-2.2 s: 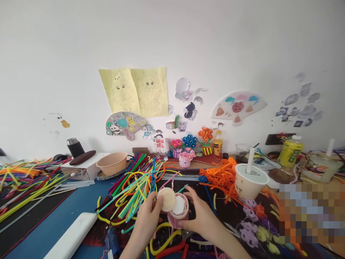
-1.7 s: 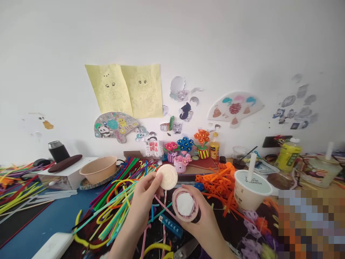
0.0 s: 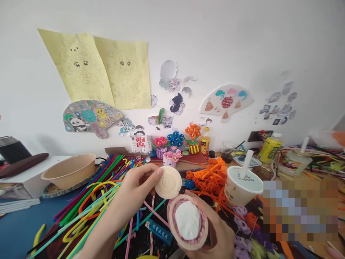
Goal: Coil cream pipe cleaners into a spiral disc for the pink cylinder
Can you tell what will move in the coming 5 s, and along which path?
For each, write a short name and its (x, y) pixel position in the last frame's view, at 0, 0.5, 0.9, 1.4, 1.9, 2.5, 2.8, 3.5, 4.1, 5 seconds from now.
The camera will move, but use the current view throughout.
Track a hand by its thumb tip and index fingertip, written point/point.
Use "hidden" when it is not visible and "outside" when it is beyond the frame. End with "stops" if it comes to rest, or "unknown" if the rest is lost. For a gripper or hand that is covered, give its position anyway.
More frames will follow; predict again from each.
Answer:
cream pipe-cleaner spiral disc: (168, 183) (171, 187) (170, 187) (165, 182) (187, 221) (188, 214) (193, 211) (195, 206) (159, 175) (156, 175)
pink pipe-cleaner cylinder: (188, 221) (188, 220) (188, 220) (187, 216) (190, 199) hidden hidden hidden hidden (151, 158)
left hand: (166, 169)/(161, 186) (169, 172)/(163, 188) (169, 173)/(163, 189) (165, 168)/(162, 182) (191, 203)/(186, 215) (185, 194)/(184, 189) (210, 238)/(201, 186) (189, 188)/(194, 176) (145, 159)/(156, 154) (151, 158)/(153, 148)
right hand: (183, 230)/(193, 201) (185, 228)/(193, 201) (184, 229)/(192, 201) (184, 228)/(195, 195) (182, 234)/(196, 195) (182, 231)/(198, 195) (186, 231)/(200, 192) (186, 221)/(199, 188) (169, 176)/(166, 157) (160, 177)/(157, 151)

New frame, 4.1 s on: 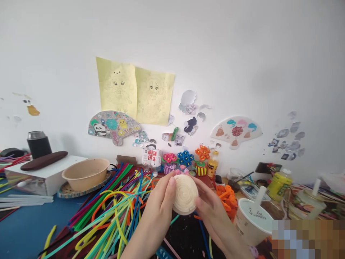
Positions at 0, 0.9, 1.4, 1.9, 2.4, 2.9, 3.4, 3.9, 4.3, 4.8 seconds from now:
cream pipe-cleaner spiral disc: (184, 194) (184, 195) (182, 203) (187, 207) (185, 204) (185, 196) (187, 197) (185, 195) (185, 195) (188, 200)
pink pipe-cleaner cylinder: hidden (183, 175) (181, 182) (187, 185) (186, 182) (185, 178) (185, 178) (183, 178) (183, 179) (182, 186)
left hand: (175, 177)/(179, 173) (183, 178)/(178, 168) (186, 181)/(178, 168) (192, 185)/(182, 168) (191, 184)/(183, 168) (186, 181)/(182, 167) (188, 182)/(182, 167) (186, 181)/(179, 166) (186, 181)/(180, 167) (187, 181)/(180, 171)
right hand: (196, 197)/(188, 178) (191, 198)/(183, 171) (184, 198)/(183, 168) (188, 202)/(185, 170) (191, 188)/(184, 174) (191, 192)/(185, 174) (192, 188)/(188, 173) (196, 192)/(191, 184) (195, 190)/(191, 184) (192, 188)/(193, 190)

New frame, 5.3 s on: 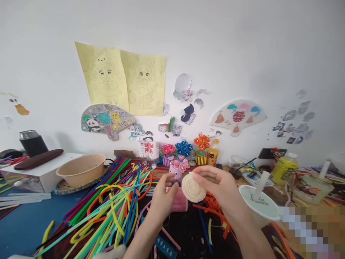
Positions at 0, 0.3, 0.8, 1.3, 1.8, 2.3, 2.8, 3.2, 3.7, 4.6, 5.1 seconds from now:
cream pipe-cleaner spiral disc: (194, 187) (190, 191) (190, 198) (193, 203) (197, 208) (199, 212) (202, 215) (202, 212) (201, 210) (197, 206) (189, 203)
left hand: (180, 182)/(177, 178) (187, 179)/(189, 181) (185, 186)/(189, 188) (187, 193)/(193, 192) (182, 194)/(188, 197) (184, 197)/(191, 202) (185, 211)/(191, 208) (185, 209)/(188, 209) (182, 202)/(187, 205) (181, 197)/(189, 202) (172, 192)/(178, 200)
right hand: (192, 174)/(193, 174) (187, 180)/(187, 173) (184, 189)/(181, 186) (185, 194)/(182, 193) (190, 193)/(186, 199) (191, 196)/(193, 208) (192, 195)/(194, 207) (190, 187)/(190, 199) (191, 186)/(190, 198) (190, 187)/(188, 197) (187, 186)/(184, 196)

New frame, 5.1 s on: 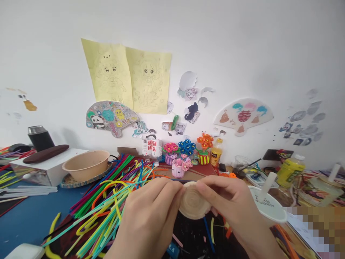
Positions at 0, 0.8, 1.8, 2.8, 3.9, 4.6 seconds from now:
left hand: (178, 189)/(183, 198) (180, 188)/(184, 198) (186, 190)/(193, 194) (188, 193)/(199, 191) (189, 191)/(199, 194) (186, 193)/(195, 201)
right hand: (192, 184)/(189, 194) (188, 186)/(182, 195) (190, 181)/(188, 194) (191, 185)/(186, 186) (192, 185)/(188, 191) (194, 185)/(192, 197)

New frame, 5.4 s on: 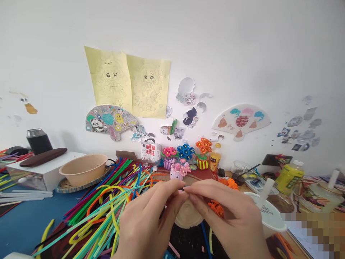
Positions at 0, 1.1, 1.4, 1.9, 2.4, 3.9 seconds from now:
cream pipe-cleaner spiral disc: (188, 208) (185, 202) (183, 204) (180, 207) (181, 216) (186, 224)
left hand: (178, 195)/(182, 188) (178, 188)/(183, 187) (176, 186)/(181, 191) (178, 191)/(180, 197) (184, 195)/(184, 203) (189, 202)/(189, 206)
right hand: (190, 195)/(182, 197) (187, 184)/(182, 183) (185, 190)/(182, 189) (185, 194)/(181, 188) (187, 199)/(183, 198) (197, 209)/(193, 208)

